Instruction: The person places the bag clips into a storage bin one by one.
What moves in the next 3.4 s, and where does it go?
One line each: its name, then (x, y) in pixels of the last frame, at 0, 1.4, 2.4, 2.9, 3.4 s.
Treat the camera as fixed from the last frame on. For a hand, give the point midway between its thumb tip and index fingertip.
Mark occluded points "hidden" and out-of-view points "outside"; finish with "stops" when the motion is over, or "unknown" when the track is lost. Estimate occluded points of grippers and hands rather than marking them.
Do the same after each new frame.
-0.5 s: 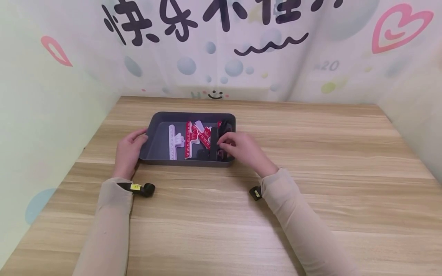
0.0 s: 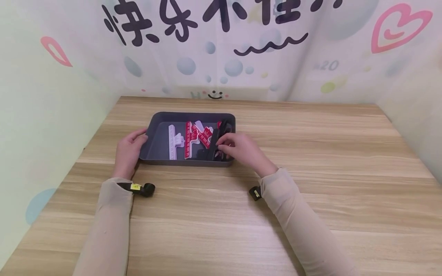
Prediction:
small red bag clip: (205, 137) (200, 135) (198, 132) stops

